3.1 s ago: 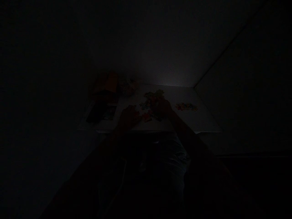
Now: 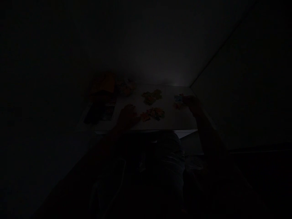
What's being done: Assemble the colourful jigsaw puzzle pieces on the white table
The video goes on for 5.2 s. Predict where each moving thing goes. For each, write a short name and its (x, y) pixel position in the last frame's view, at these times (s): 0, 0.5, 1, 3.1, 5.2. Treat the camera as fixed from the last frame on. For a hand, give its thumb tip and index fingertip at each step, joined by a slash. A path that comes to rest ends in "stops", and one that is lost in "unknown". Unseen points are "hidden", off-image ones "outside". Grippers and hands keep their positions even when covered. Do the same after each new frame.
right hand: (179, 97)/(184, 100) (154, 112)/(153, 108) (155, 98)/(158, 98) (145, 100)/(149, 100) (167, 103)/(167, 102)

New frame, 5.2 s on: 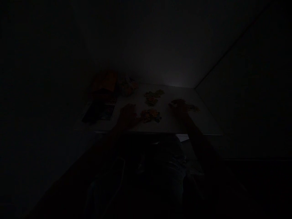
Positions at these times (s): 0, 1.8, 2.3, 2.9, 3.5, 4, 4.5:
dark green puzzle piece: hidden hidden hidden (162, 103) (140, 115) (138, 115) (137, 115)
right hand: (169, 104)/(170, 104) (174, 102)/(178, 99) unknown

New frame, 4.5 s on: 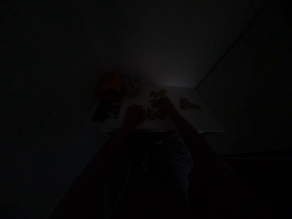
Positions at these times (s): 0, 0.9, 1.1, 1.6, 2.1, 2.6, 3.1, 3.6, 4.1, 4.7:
dark multicoloured puzzle piece: hidden (171, 98) (167, 113) (167, 113) (166, 113) (166, 113) (166, 113) (166, 113) (166, 113) hidden
blue and green puzzle piece: hidden (154, 102) (154, 102) (154, 101) (178, 98) hidden hidden hidden hidden hidden
green and orange edge puzzle piece: (162, 92) (162, 92) (162, 92) (162, 92) (162, 92) (162, 92) (167, 88) (179, 77) (211, 81) (163, 112)

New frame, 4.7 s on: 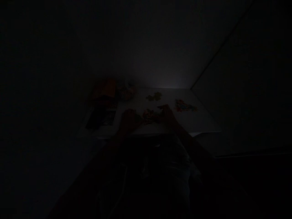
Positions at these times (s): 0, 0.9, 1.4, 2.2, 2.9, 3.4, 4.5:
red and yellow puzzle piece: hidden hidden (177, 101) (201, 118) (196, 110) (189, 108) (162, 112)

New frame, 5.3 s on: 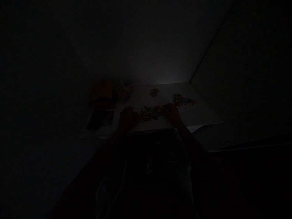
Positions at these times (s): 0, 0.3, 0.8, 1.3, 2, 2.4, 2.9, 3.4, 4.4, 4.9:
green and teal puzzle piece: (154, 92) (154, 92) (155, 93) (153, 94) (151, 88) (155, 86) (155, 93) (153, 93) (152, 88) (150, 100)
right hand: (163, 107)/(162, 108) (162, 107)/(160, 109) (152, 98)/(156, 95) (150, 98)/(151, 95) (153, 91)/(153, 90) (153, 91)/(156, 87) (152, 98)/(152, 98) (150, 94)/(154, 94) (152, 87)/(154, 91) (151, 95)/(151, 96)

